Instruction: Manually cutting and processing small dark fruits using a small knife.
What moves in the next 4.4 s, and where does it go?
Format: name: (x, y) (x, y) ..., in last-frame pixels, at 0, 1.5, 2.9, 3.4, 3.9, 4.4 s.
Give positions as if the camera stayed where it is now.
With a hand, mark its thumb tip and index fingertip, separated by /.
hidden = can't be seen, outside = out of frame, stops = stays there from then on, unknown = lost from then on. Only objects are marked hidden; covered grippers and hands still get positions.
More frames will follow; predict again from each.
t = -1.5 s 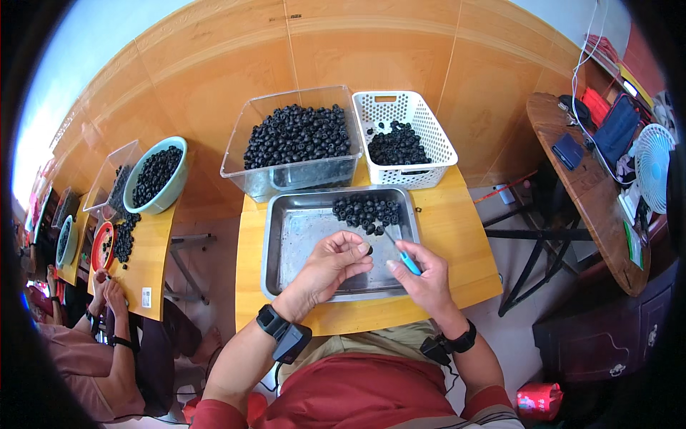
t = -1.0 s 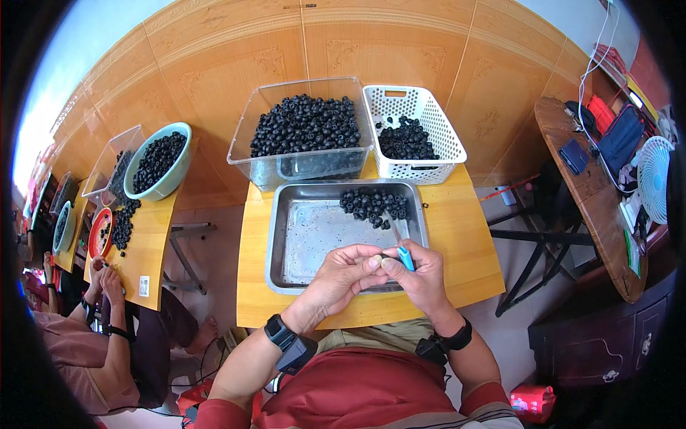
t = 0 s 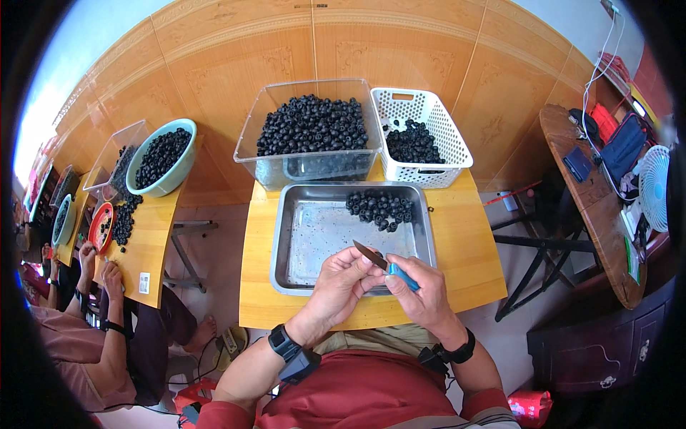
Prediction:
small knife with blue handle: (387, 266) (434, 151) (334, 276) (329, 288) (386, 266) (447, 240)
left hand: (365, 256)/(374, 251) (358, 256)/(363, 259) (371, 194)/(368, 192) (369, 201)/(365, 201) (353, 222)/(349, 222) (351, 231)/(346, 224)
right hand: (388, 278)/(392, 257) (424, 159)/(433, 146) (310, 313)/(312, 298) (311, 320)/(309, 295) (365, 291)/(362, 265) (427, 253)/(429, 242)

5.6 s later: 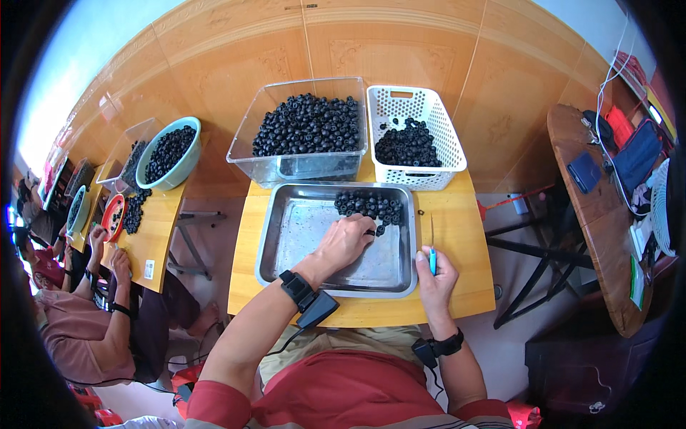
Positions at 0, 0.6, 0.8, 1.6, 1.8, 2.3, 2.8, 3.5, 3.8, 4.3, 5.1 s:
small knife with blue handle: (433, 246) (434, 249) (386, 256) (375, 243) (371, 244) (373, 241) (365, 256) (364, 256) (371, 249) (348, 282) (371, 254)
small dark fruit: (371, 232) (361, 249) (364, 262) (353, 265) (350, 265) (351, 269) (344, 272) (344, 275) (347, 278) (337, 273) (363, 254)
left hand: (370, 237)/(371, 228) (357, 252)/(363, 243) (355, 263)/(362, 256) (340, 264)/(349, 260) (338, 264)/(347, 259) (338, 267)/(347, 261) (331, 269)/(341, 264) (333, 273)/(341, 270) (335, 275)/(342, 273) (325, 272)/(334, 269) (334, 282)/(339, 279)
right hand: (420, 255)/(422, 249) (417, 258)/(419, 250) (376, 269)/(378, 254) (361, 264)/(354, 260) (357, 266)/(352, 259) (360, 262)/(354, 261) (350, 277)/(349, 267) (351, 273)/(347, 271) (359, 269)/(355, 267) (345, 295)/(351, 273) (361, 264)/(369, 251)

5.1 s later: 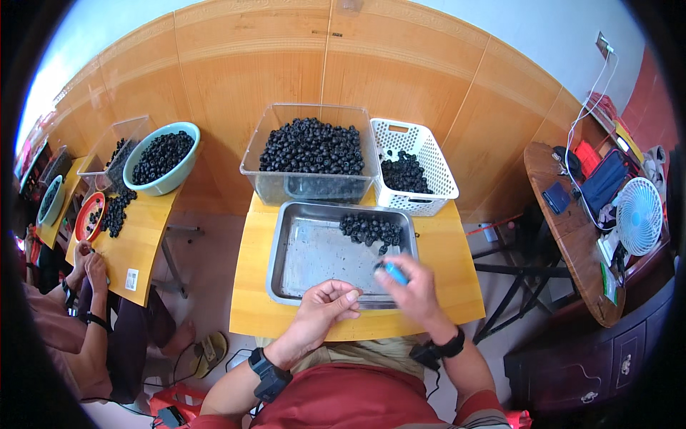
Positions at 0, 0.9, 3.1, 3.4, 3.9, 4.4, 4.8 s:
small knife with blue handle: (386, 267) (431, 255) (378, 289) (381, 289) (401, 238) (422, 216) (430, 259)
left hand: (351, 294)/(355, 291) (383, 255)/(379, 246) (352, 296)/(358, 286) (358, 296)/(363, 287) (356, 295)/(359, 290) (366, 260)/(364, 247) (366, 247)/(366, 238)
right hand: (379, 275)/(383, 264) (422, 263)/(426, 252) (377, 300)/(380, 282) (377, 301)/(377, 279) (390, 246)/(395, 234) (417, 224)/(422, 214) (421, 269)/(425, 257)

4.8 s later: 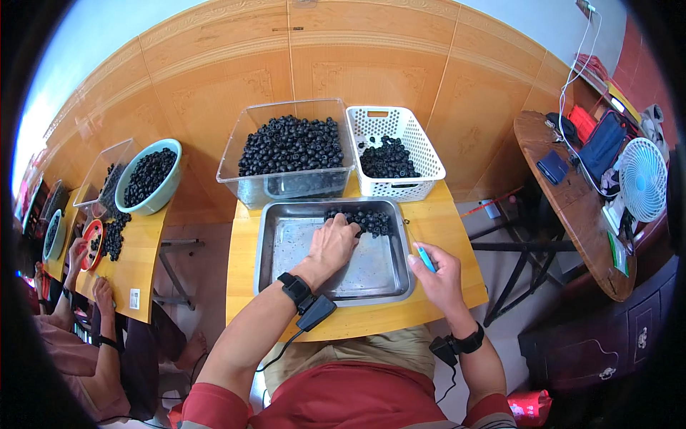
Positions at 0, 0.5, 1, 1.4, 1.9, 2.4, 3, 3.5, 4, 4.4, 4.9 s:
small knife with blue handle: (419, 248) (407, 257) (406, 257) (389, 262) (366, 277) (362, 280) (367, 267) (359, 271) (398, 166) (411, 190) (432, 235)
small dark fruit: hidden hidden (358, 252) (350, 258) (351, 263) (348, 268) (341, 276) (348, 288) hidden hidden hidden
left hand: (355, 241)/(354, 232) (360, 257)/(360, 247) (360, 257)/(362, 249) (342, 260)/(346, 252) (340, 268)/(346, 260) (337, 275)/(344, 264) (331, 279)/(337, 271) (338, 287)/(340, 284) (349, 276)/(349, 273) (375, 252)/(375, 242) (376, 244)/(376, 234)
right hand: (410, 259)/(414, 246) (399, 267)/(402, 256) (397, 268)/(399, 258) (382, 274)/(384, 260) (365, 288)/(368, 269) (361, 291)/(364, 270) (365, 276)/(366, 257) (350, 292)/(346, 282) (388, 178)/(396, 170) (405, 200)/(411, 190) (424, 244)/(426, 234)

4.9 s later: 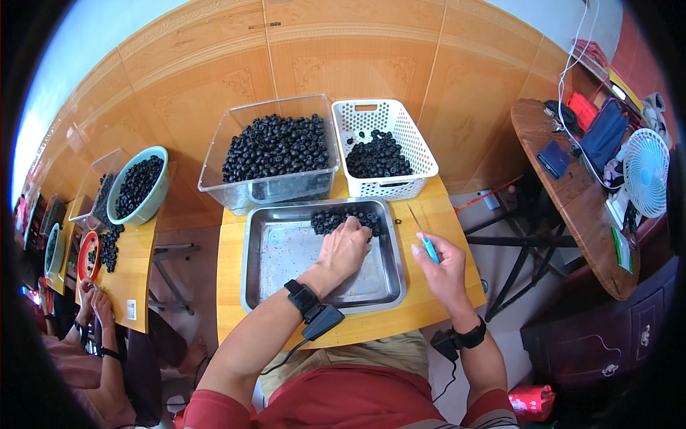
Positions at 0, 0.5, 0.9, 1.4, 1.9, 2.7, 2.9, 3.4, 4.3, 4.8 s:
small knife with blue handle: (423, 237) (409, 242) (394, 255) (361, 278) (354, 288) (348, 295) (346, 296) (364, 272) (346, 292) (400, 178)
small dark fruit: hidden (369, 253) (351, 256) (342, 270) (337, 277) (331, 285) (329, 287) (332, 310) (341, 299) hidden
left hand: (367, 246)/(366, 236) (368, 262)/(370, 249) (347, 259)/(349, 251) (334, 272)/(341, 264) (326, 282)/(332, 275) (319, 289)/(326, 280) (317, 290)/(325, 281) (318, 304)/(326, 299) (331, 303)/(332, 297) (363, 264)/(360, 254)
right hand: (415, 248)/(418, 236) (400, 253)/(402, 243) (386, 267)/(388, 254) (361, 289)/(362, 272) (355, 299)/(356, 279) (347, 307)/(350, 285) (346, 309)/(347, 286) (359, 292)/(359, 274) (343, 304)/(346, 288) (396, 190)/(405, 174)

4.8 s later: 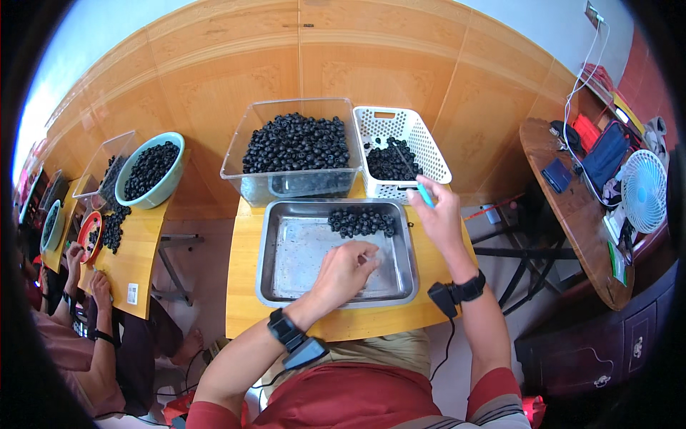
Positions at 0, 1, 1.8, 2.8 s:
small knife with blue handle: (417, 182) (420, 251) (400, 265) (374, 279)
left hand: (378, 262)/(375, 252) (380, 255)/(380, 252) (362, 264)/(365, 256) (346, 269)/(347, 265)
right hand: (413, 193)/(422, 179) (413, 261)/(413, 253) (393, 275)/(392, 265) (370, 291)/(374, 274)

